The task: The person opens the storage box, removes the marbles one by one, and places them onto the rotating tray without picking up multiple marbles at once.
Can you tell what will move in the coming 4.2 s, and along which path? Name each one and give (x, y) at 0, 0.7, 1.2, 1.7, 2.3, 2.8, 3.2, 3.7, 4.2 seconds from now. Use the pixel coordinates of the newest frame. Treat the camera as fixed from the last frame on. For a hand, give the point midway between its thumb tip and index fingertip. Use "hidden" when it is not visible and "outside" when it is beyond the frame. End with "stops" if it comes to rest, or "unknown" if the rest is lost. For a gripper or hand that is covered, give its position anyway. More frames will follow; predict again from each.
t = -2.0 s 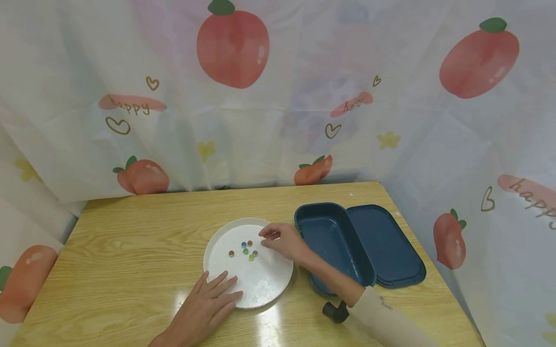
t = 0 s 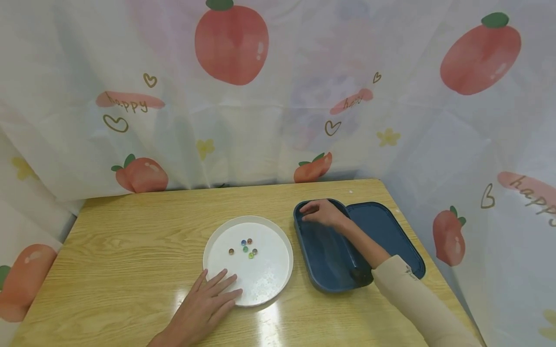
amber glass marble: hidden (299, 221) (300, 222) (300, 217) (284, 218) (264, 231) (259, 240) (254, 243) (254, 244)
right hand: (312, 215) (309, 220) (310, 220) (310, 216) (295, 217) (275, 230) (269, 238) (266, 242) (264, 243)

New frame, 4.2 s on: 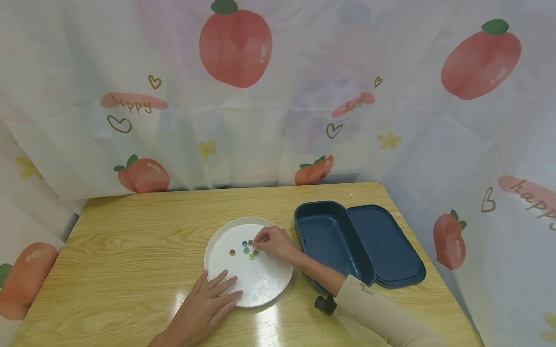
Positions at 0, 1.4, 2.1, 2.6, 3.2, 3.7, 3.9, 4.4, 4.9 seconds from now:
right hand: (265, 244) (265, 240) (282, 231) (305, 230) (316, 239) stops

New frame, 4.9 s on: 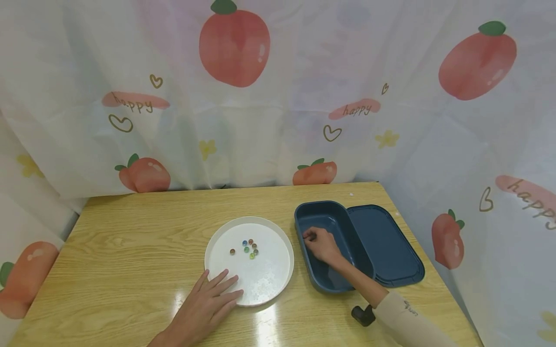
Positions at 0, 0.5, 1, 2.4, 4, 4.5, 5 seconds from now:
teal glass marble: (305, 238) (308, 234) (307, 224) (257, 227) (245, 235) stops
right hand: (314, 239) (317, 233) (315, 222) (267, 226) (256, 234) stops

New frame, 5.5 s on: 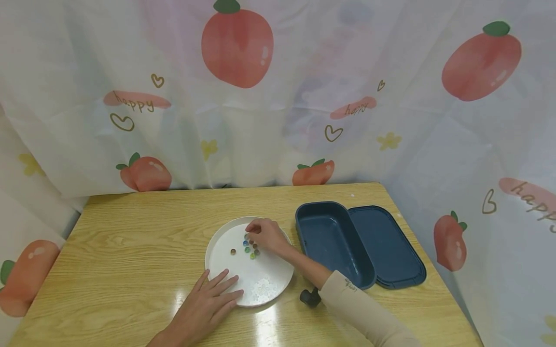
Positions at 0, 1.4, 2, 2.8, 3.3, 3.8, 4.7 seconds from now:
dark brown glass marble: hidden hidden hidden hidden (306, 241) (306, 240) (294, 223)
right hand: (258, 233) (300, 221) (317, 230) (316, 242) (316, 242) (316, 241) (303, 222)

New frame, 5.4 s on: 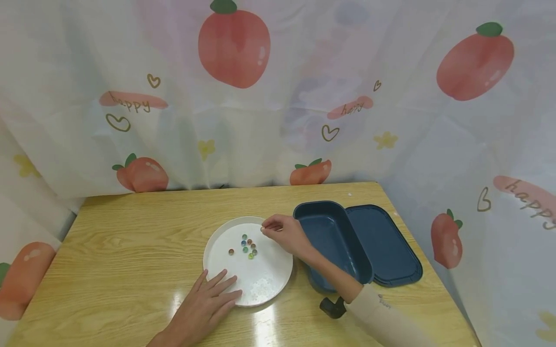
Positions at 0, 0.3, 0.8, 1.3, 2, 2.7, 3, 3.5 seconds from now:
dark brown glass marble: (262, 229) (258, 234) (254, 240) stops
right hand: (272, 228) (268, 233) (264, 239) (263, 240) (263, 240) (263, 240) (263, 240) (265, 234)

